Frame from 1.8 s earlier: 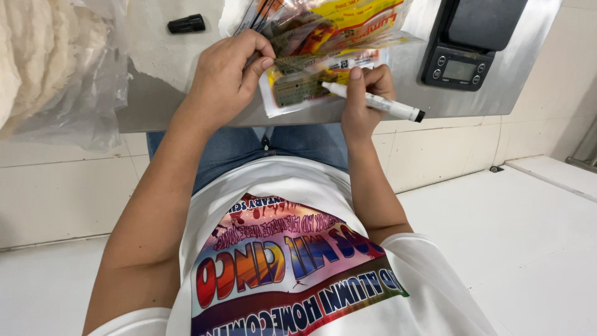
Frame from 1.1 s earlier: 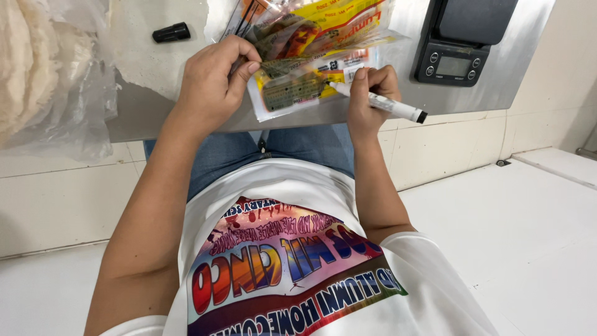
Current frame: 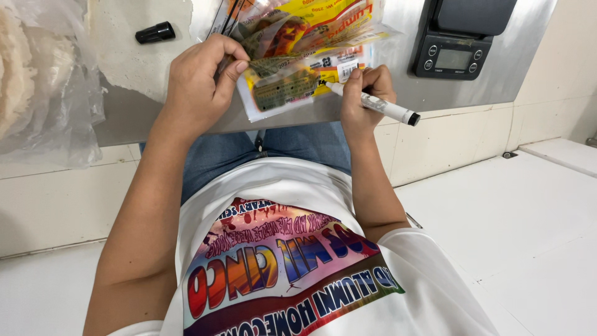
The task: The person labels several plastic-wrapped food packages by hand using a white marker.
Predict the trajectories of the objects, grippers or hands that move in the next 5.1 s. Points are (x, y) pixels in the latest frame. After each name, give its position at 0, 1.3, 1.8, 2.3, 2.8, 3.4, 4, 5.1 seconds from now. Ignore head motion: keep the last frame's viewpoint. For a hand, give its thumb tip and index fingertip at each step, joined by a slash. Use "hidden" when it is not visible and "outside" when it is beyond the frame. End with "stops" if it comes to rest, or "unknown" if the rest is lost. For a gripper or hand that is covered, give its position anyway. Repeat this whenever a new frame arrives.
white marker pen: (373, 103) (386, 102) (401, 95) (404, 95) (409, 116) (329, 110) (317, 126) (342, 106)
left hand: (241, 59)/(242, 62) (243, 87)/(260, 79) (260, 98)/(257, 84) (257, 83)/(252, 80) (253, 73)/(250, 72) (241, 65)/(243, 74) stops
right hand: (359, 69)/(364, 93) (375, 70)/(378, 92) (388, 65)/(396, 82) (393, 63)/(399, 83) (401, 84)/(404, 101) (312, 76)/(319, 99) (289, 98)/(304, 115) (321, 76)/(331, 98)

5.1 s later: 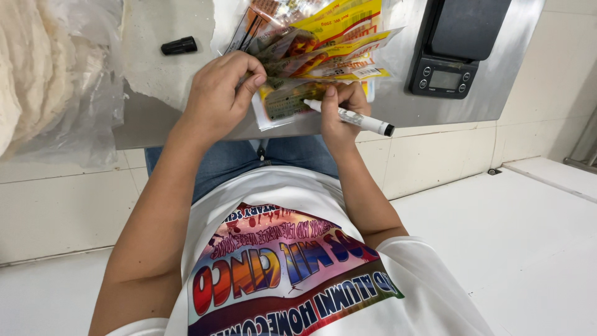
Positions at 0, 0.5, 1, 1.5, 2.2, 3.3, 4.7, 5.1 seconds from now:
white marker pen: (349, 116) (377, 112) (373, 115) (375, 115) (377, 115) (403, 122) (316, 135) (361, 118)
left hand: (260, 73)/(259, 82) (260, 74)/(259, 82) (261, 73)/(259, 80) (261, 72)/(258, 80) (261, 72)/(258, 80) (265, 110)/(270, 96) (260, 74)/(260, 78) (258, 75)/(260, 79)
right hand: (331, 88)/(338, 108) (361, 84)/(366, 105) (359, 85)/(365, 108) (362, 85)/(366, 108) (367, 85)/(369, 108) (395, 93)/(396, 113) (292, 110)/(305, 126) (347, 88)/(352, 110)

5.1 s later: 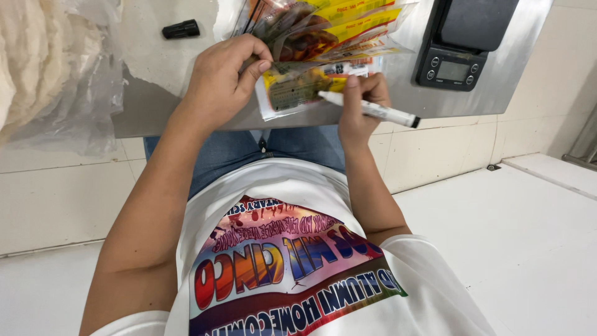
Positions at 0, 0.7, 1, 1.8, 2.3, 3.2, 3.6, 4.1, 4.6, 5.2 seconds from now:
white marker pen: (368, 108) (354, 111) (353, 110) (381, 108) (386, 108) (391, 110) (406, 109) (371, 131) (336, 109) (347, 113)
left hand: (263, 61)/(265, 66) (267, 61)/(267, 64) (267, 60)/(266, 64) (266, 59)/(265, 63) (267, 58)/(265, 63) (262, 58)/(262, 55) (271, 99)/(273, 84) (267, 60)/(266, 66) stops
right hand: (355, 77)/(358, 100) (339, 80)/(344, 102) (339, 80)/(344, 102) (372, 76)/(375, 99) (376, 76)/(378, 99) (382, 78)/(382, 99) (399, 82)/(401, 100) (355, 98)/(362, 118) (319, 78)/(327, 101) (323, 86)/(332, 105)

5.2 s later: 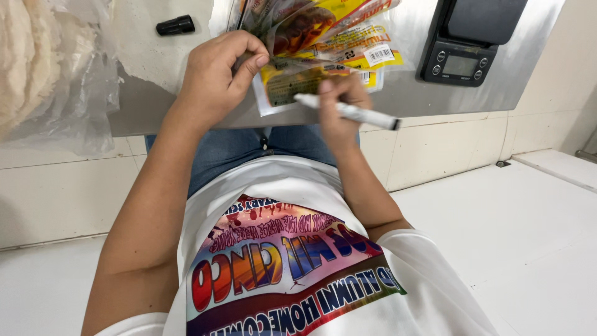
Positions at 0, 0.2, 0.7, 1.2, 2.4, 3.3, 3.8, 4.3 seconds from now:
white marker pen: (347, 111) (357, 104) (360, 108) (376, 105) (383, 108) (391, 111) (401, 109) (390, 104)
left hand: (263, 55)/(263, 62) (261, 54)/(262, 63) (263, 52)/(261, 61) (263, 53)/(261, 60) (263, 52)/(261, 59) (261, 56)/(261, 57) (268, 88)/(273, 74) (266, 88)/(274, 73)
right hand: (322, 83)/(331, 102) (338, 73)/(345, 95) (344, 77)/(348, 98) (359, 73)/(363, 96) (374, 74)/(376, 98) (383, 77)/(382, 100) (393, 77)/(394, 99) (379, 73)/(381, 95)

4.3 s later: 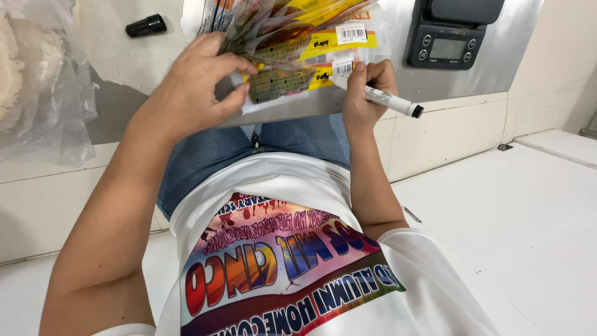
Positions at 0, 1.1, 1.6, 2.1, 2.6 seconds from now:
white marker pen: (377, 95) (340, 101) (320, 101) (304, 116) (358, 97)
left hand: (247, 86)/(254, 71) (236, 52)/(239, 61) stops
right hand: (363, 63)/(367, 86) (325, 67)/(330, 89) (299, 69)/(309, 93) (274, 90)/(291, 107) (339, 65)/(347, 87)

